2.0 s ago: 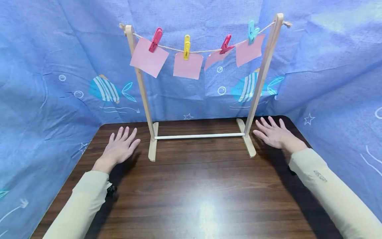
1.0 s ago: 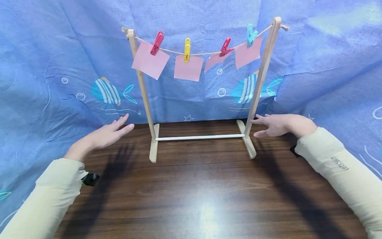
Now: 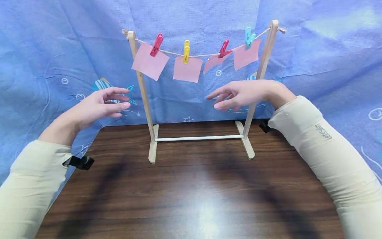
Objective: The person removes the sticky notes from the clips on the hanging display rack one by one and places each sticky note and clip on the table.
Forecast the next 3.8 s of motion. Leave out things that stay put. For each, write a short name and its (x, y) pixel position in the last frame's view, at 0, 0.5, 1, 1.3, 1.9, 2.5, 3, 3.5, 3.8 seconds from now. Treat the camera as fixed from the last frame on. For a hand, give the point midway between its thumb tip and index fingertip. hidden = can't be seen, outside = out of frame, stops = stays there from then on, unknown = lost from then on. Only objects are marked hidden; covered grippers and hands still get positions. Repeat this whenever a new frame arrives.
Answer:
left hand: (128, 98) (131, 93) (128, 77) (125, 67) (132, 64) (133, 65) (135, 65) (133, 61) (131, 61)
right hand: (211, 103) (199, 99) (186, 86) (179, 69) (163, 51) (161, 44) (161, 39) (159, 33) (155, 33)

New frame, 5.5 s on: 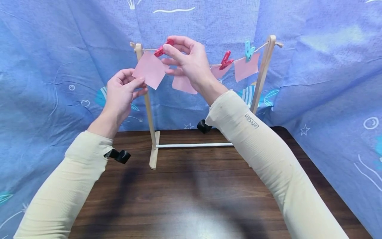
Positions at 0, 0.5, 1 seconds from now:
pink square sticky note: (150, 70) (151, 75) (152, 86)
red clothespin: (164, 48) (169, 44) (179, 57)
left hand: (141, 74) (141, 78) (140, 83)
right hand: (164, 41) (171, 38) (179, 55)

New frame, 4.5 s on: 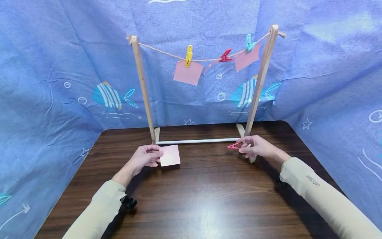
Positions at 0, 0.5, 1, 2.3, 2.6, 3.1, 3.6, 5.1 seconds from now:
red clothespin: (235, 146) (236, 150) (236, 151) (236, 153) stops
left hand: (161, 153) (160, 152) (160, 153) (160, 154) (160, 155) (164, 156) (169, 147) (170, 107)
right hand: (239, 148) (240, 149) (241, 150) (240, 150) (240, 150) (239, 148) (231, 137) (208, 100)

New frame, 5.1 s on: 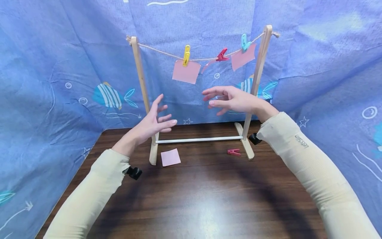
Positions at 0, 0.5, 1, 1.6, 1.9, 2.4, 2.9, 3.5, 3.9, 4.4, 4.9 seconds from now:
pink rounded-corner sticky note: (187, 72) (187, 72) (187, 72) (187, 72) (185, 72) (186, 75) (183, 77) stops
left hand: (169, 106) (166, 83) (169, 69) (175, 70) (178, 73) (178, 74) stops
right hand: (206, 99) (197, 70) (190, 51) (186, 47) (185, 48) (182, 49) (182, 53) (184, 58) (184, 59) (186, 58) (188, 57)

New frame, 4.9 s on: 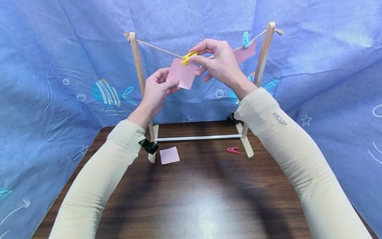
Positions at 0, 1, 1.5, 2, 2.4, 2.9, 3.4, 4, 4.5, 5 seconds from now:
pink rounded-corner sticky note: (181, 74) (181, 76) (180, 81) (178, 92) (167, 103) (161, 115) (163, 136) (170, 168) (167, 175) (166, 176)
yellow clothespin: (189, 58) (202, 51) (199, 65) (207, 82) (214, 94) (221, 104) (225, 120) (228, 139) (232, 153) (236, 159)
left hand: (176, 73) (176, 77) (174, 81) (171, 93) (159, 104) (154, 116) (156, 136) (165, 166) (163, 171) (163, 170)
right hand: (190, 55) (203, 48) (204, 62) (213, 80) (221, 92) (227, 103) (231, 118) (233, 139) (237, 155) (239, 161)

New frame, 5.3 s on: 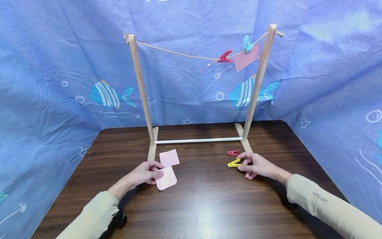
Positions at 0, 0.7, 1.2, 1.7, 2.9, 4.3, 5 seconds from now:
left hand: (163, 173) (164, 176) (163, 176) (157, 167) (174, 119) (195, 72) (207, 67)
right hand: (238, 165) (236, 166) (235, 166) (234, 163) (227, 102) (233, 60) (227, 53)

